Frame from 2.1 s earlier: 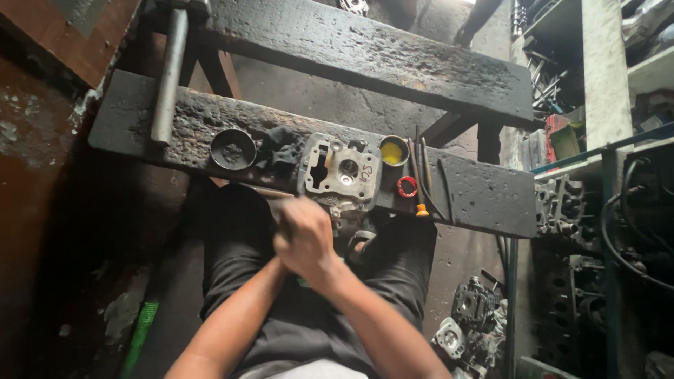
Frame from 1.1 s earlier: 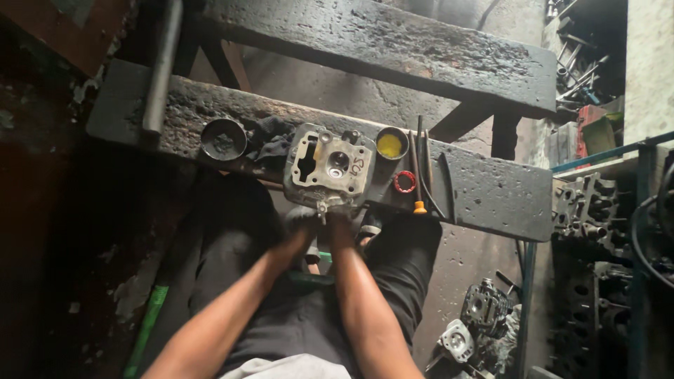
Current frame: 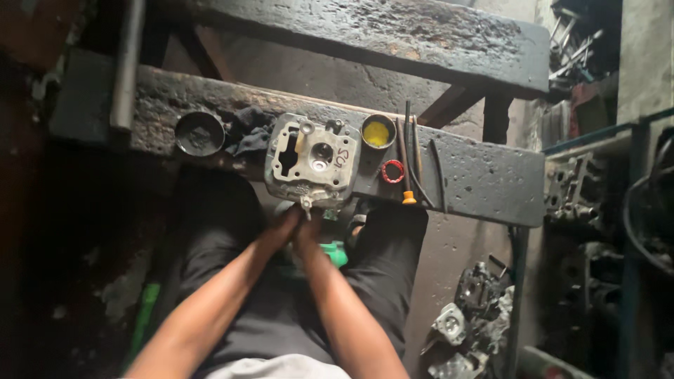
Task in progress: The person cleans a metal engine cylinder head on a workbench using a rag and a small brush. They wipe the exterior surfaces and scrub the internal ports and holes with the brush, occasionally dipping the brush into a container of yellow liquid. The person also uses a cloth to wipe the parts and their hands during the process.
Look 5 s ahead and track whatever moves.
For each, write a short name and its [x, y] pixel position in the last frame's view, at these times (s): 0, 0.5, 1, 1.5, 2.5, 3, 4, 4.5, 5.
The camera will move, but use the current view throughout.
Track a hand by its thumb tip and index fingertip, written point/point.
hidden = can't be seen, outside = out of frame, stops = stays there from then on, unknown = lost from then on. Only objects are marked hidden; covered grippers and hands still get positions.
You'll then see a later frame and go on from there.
round steel engine valve: [319, 165] [323, 166] [328, 163] [326, 163] [325, 173] [333, 165] stops
left hand: [304, 210]/[308, 206] [300, 222]/[310, 221] [302, 221]/[313, 222] [305, 212]/[314, 213] [312, 203]/[318, 203] [319, 199]/[327, 199] [310, 201]/[319, 201] stops
right hand: [306, 206]/[313, 198] [303, 199]/[309, 194] [320, 200]/[321, 190] [318, 204]/[316, 198] [312, 208]/[306, 204] [317, 209]/[310, 206] [309, 208]/[307, 203] stops

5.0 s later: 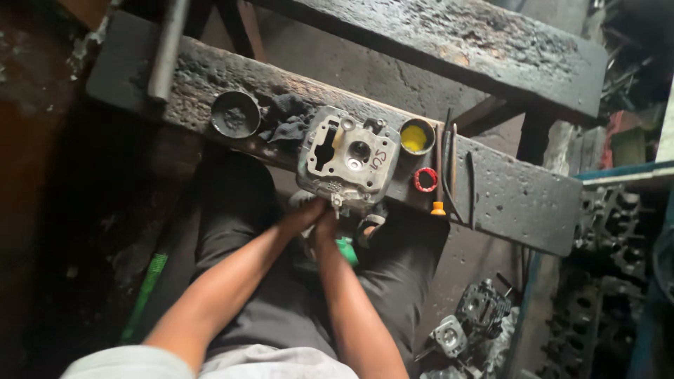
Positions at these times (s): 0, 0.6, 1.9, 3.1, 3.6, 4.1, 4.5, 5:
round steel engine valve: [355, 164] [338, 158] [357, 164] [352, 164] [354, 162] [355, 164] [353, 165] [359, 164]
left hand: [328, 201]/[336, 202] [302, 195]/[303, 187] [325, 206]/[331, 195] [328, 210]/[330, 195] [330, 211]/[335, 195] [334, 212]/[335, 196] [331, 209]/[334, 195] [330, 208]/[335, 191]
right hand: [327, 202]/[326, 196] [334, 217]/[329, 212] [388, 160]/[389, 143] [401, 161]/[399, 146] [401, 163]/[402, 147] [407, 162]/[405, 141] [350, 190]/[346, 167] [343, 197]/[346, 170]

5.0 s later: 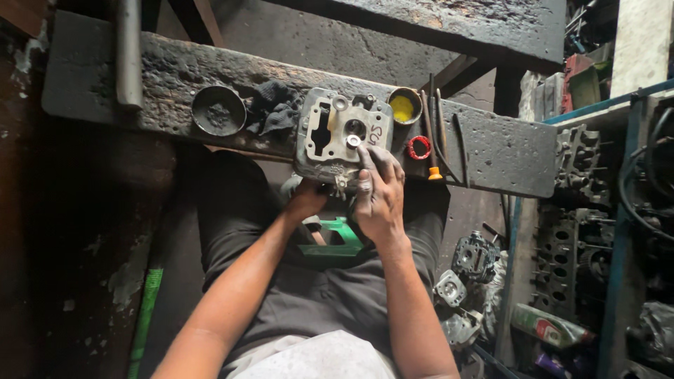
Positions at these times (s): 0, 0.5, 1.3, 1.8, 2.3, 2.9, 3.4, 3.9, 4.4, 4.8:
left hand: [330, 189]/[332, 172] [327, 189]/[331, 171] [320, 194]/[330, 173] [328, 190]/[330, 171] [318, 197]/[330, 170] [322, 195]/[329, 174] [328, 192]/[329, 170] [320, 190]/[330, 174] [317, 196]/[326, 169] [318, 195]/[326, 172]
right hand: [364, 174]/[362, 147] [354, 168]/[361, 137] [355, 175]/[357, 146] [360, 175]/[363, 143] [352, 178]/[358, 148] [368, 173]/[369, 136] [377, 155]/[358, 127] [384, 156]/[364, 144] [370, 159]/[359, 144] [373, 159]/[360, 137]

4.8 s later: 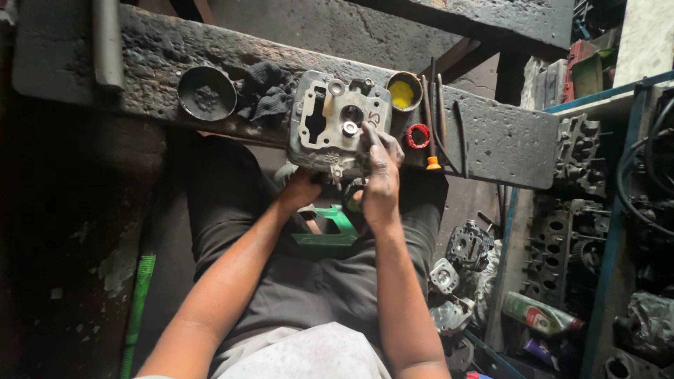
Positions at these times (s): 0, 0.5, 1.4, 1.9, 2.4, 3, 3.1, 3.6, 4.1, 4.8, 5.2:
round steel engine valve: [350, 127] [346, 132] [350, 128] [355, 130] [354, 131] [332, 126] [335, 128] [323, 130] stops
left hand: [317, 186]/[325, 162] [327, 182]/[328, 164] [331, 180]/[331, 158] [328, 175]/[326, 163] [329, 186]/[326, 167] [315, 168]/[318, 169] [314, 165]/[319, 165] [316, 173]/[319, 170] [313, 187]/[319, 184] [315, 173]/[321, 171] [314, 166]/[318, 170]
right hand: [373, 151]/[360, 128] [358, 168]/[355, 139] [283, 116]/[290, 74] [262, 99]/[264, 100] [301, 185]/[300, 172] [331, 160]/[322, 159] [323, 164]/[314, 162] [321, 169]/[311, 166] [317, 171]/[308, 167] [313, 177]/[305, 172] [314, 177]/[306, 173]

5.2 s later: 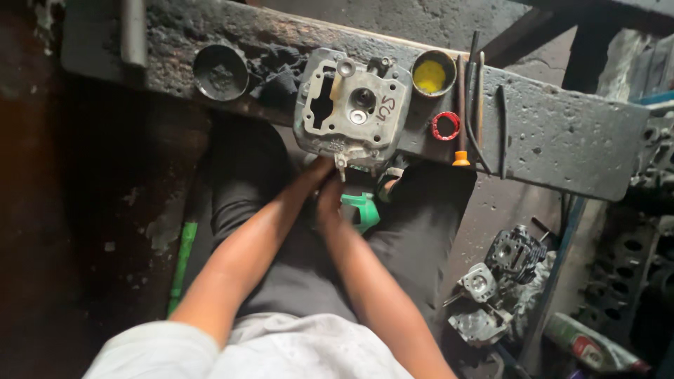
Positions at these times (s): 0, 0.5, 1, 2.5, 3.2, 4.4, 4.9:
left hand: [338, 156]/[344, 160] [335, 158]/[344, 159] [338, 163]/[348, 165] [334, 183]/[341, 181] [341, 157]/[346, 157] [337, 185]/[345, 187] [334, 183]/[343, 184]

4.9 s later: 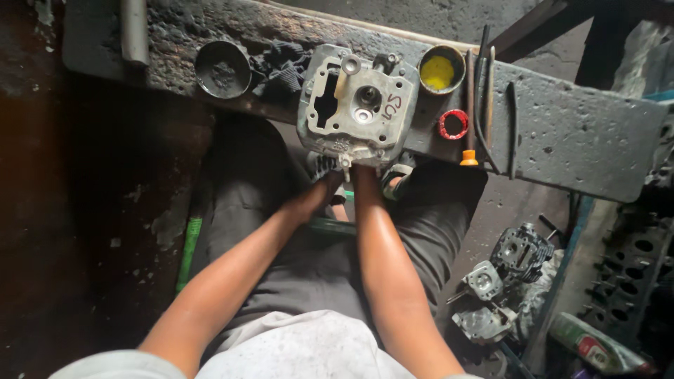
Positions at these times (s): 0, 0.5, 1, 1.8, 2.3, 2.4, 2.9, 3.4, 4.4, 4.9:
round steel engine valve: [362, 116] [364, 113] [355, 112] [359, 118] [362, 113] [359, 110] [357, 108] [369, 108] [376, 108] [379, 112]
left hand: [335, 173]/[345, 174] [337, 165]/[349, 166] [335, 155]/[344, 158] [337, 179]/[347, 182] [337, 171]/[347, 174] [341, 156]/[350, 160] [340, 153]/[348, 155] [344, 191]/[360, 190] [343, 176]/[355, 182] [354, 182]/[368, 180]

